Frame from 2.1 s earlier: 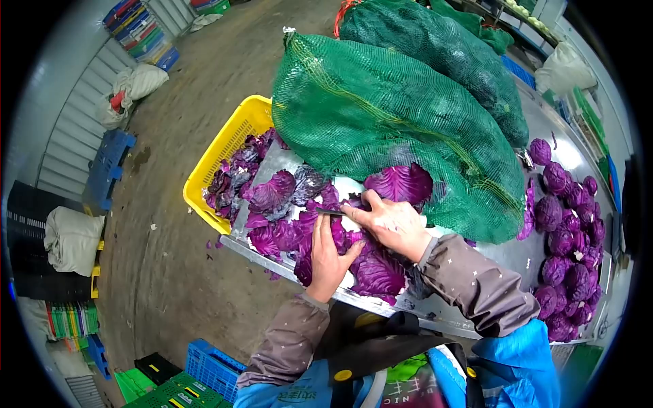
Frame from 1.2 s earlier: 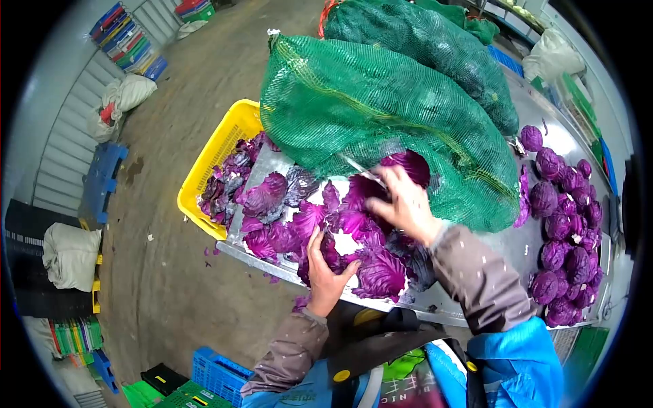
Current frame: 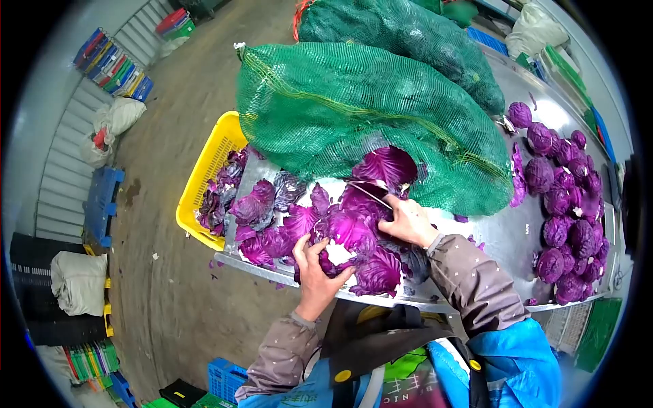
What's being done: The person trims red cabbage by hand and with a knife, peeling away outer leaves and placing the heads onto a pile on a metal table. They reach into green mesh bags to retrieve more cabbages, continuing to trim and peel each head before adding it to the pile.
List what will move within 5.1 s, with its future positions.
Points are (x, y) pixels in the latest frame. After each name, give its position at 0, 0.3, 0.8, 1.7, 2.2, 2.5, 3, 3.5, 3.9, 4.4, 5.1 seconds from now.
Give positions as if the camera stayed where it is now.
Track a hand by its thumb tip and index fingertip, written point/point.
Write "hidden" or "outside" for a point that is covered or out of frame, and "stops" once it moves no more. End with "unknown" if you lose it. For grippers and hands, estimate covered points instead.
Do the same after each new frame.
curved knife: (373, 197) (367, 202) (361, 207) (349, 218) (376, 199) (371, 217) (353, 196) (364, 181) (431, 142) (370, 223) (473, 113)
bright purple cabbage head: (335, 257) (345, 244) (315, 250) (331, 241) (355, 237) (360, 234) (358, 231) (342, 243) (301, 231) (314, 214) (328, 255)
large purple cabbage leaf: hidden hidden hidden hidden hidden hidden hidden (353, 203) (394, 164) (368, 157) (368, 157)
left hand: (350, 269)/(323, 240) (371, 254)/(369, 202) (318, 266)/(303, 217) (301, 257)/(350, 252) (364, 260)/(344, 211) (370, 252)/(341, 209) (371, 248)/(344, 206) (358, 260)/(322, 222) (275, 253)/(284, 232) (281, 247)/(304, 212) (283, 252)/(311, 229)
right hand: (381, 224)/(387, 203) (370, 220)/(369, 197) (357, 230)/(355, 201) (350, 266)/(354, 210) (384, 225)/(383, 202) (394, 246)/(384, 220) (381, 211)/(361, 192) (379, 200)/(375, 178) (419, 168)/(431, 138) (358, 254)/(365, 202) (451, 129)/(449, 126)

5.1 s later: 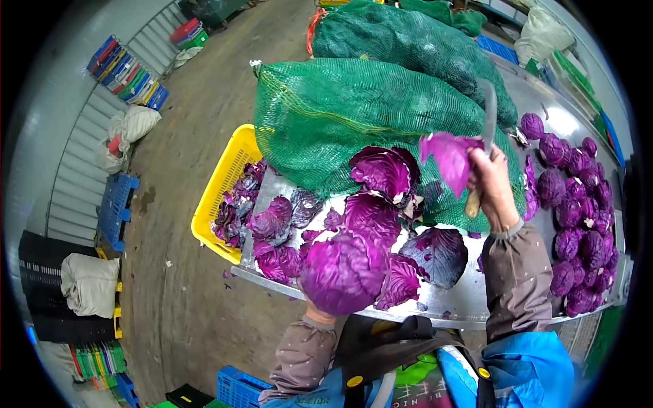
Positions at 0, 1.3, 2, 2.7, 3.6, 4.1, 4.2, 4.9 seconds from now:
curved knife: (488, 133) (421, 223) (606, 261) hidden (516, 162) (532, 165) (527, 162) (527, 136)
bright purple cabbage head: (344, 271) (368, 256) (601, 246) hidden hidden hidden hidden hidden
dark-leaved red cabbage head: hidden hidden hidden hidden (449, 172) (449, 172) (448, 174) (422, 180)
green mesh bag with yellow stripe: (386, 129) (386, 129) (386, 129) (384, 147) (383, 144) stops
left hand: (301, 268)/(328, 246) (359, 257)/(360, 234) (495, 263)/(491, 245) (458, 179)/(463, 172) (496, 160)/(474, 141) (467, 184)/(461, 171) (472, 177)/(462, 160) (412, 167)/(418, 164)
right hand: (466, 149)/(464, 146) (411, 270)/(421, 227) (610, 256)/(603, 250) (620, 235)/(622, 232) (507, 169)/(505, 165) (524, 167)/(519, 168) (520, 169)/(516, 169) (518, 152)/(512, 155)

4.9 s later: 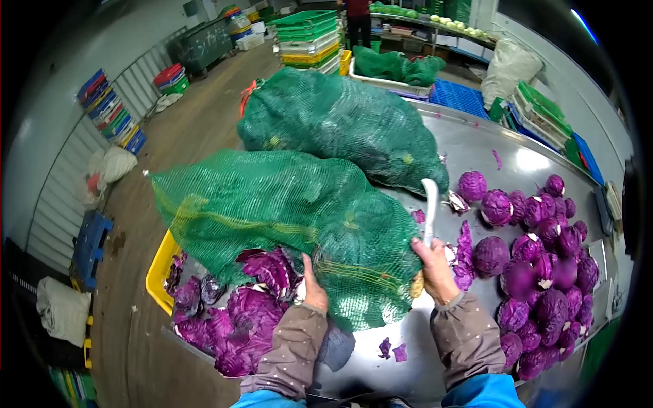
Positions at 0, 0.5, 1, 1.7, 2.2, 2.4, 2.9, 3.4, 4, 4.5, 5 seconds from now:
curved knife: (430, 219) (487, 221) (313, 341) hidden hidden hidden (298, 302) (305, 308) (244, 319) (278, 332) (266, 317)
dark-leaved red cabbage head: (347, 255) (267, 290) (292, 333) (284, 345) (288, 293) (294, 308) (273, 331) (265, 332) (268, 338) (293, 331) (291, 330)
green mesh bag with yellow stripe: (296, 224) (318, 222) (294, 224) stops
left hand: (305, 257)/(320, 250) (224, 286)/(249, 271) (278, 365)/(254, 334) (268, 360)/(242, 336) (278, 320)/(245, 298) (292, 347)/(266, 328) (256, 355)/(233, 330) (247, 354)/(226, 327) (249, 364)/(222, 347) (267, 357)/(239, 324) (273, 352)/(232, 319)
right hand: (411, 243)/(406, 245) (474, 235)/(481, 226) (321, 358)/(314, 345) (305, 359)/(303, 355) (304, 309)/(303, 301) (311, 317)/(311, 312) (312, 319)/(311, 307) (311, 318)/(322, 315) (255, 333)/(254, 322) (294, 352)/(280, 334) (271, 328)/(251, 313)

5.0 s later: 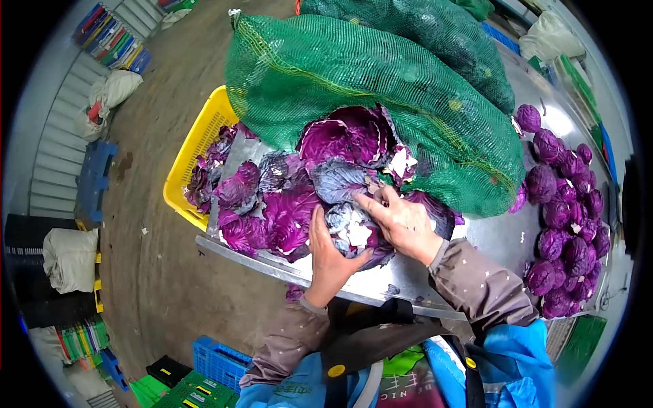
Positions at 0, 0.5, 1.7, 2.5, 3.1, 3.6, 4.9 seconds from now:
curved knife: (364, 203) (349, 186) (376, 195) (397, 216) (366, 215) (387, 187) (355, 181)
dark-leaved red cabbage head: (350, 231) (357, 233) (368, 233) (331, 244) (362, 215) (355, 237) (358, 254)
left hand: (366, 249)/(319, 208) (371, 248)/(334, 211) (379, 250)/(354, 213) (341, 255)/(300, 227) (375, 230)/(339, 193) (366, 257)/(332, 215) (373, 274)/(345, 247)
right hand: (378, 214)/(358, 194) (361, 201)/(359, 183) (393, 219)/(383, 196) (391, 243)/(399, 221) (398, 236)/(390, 225) (399, 207)/(394, 196) (366, 200)/(369, 185)

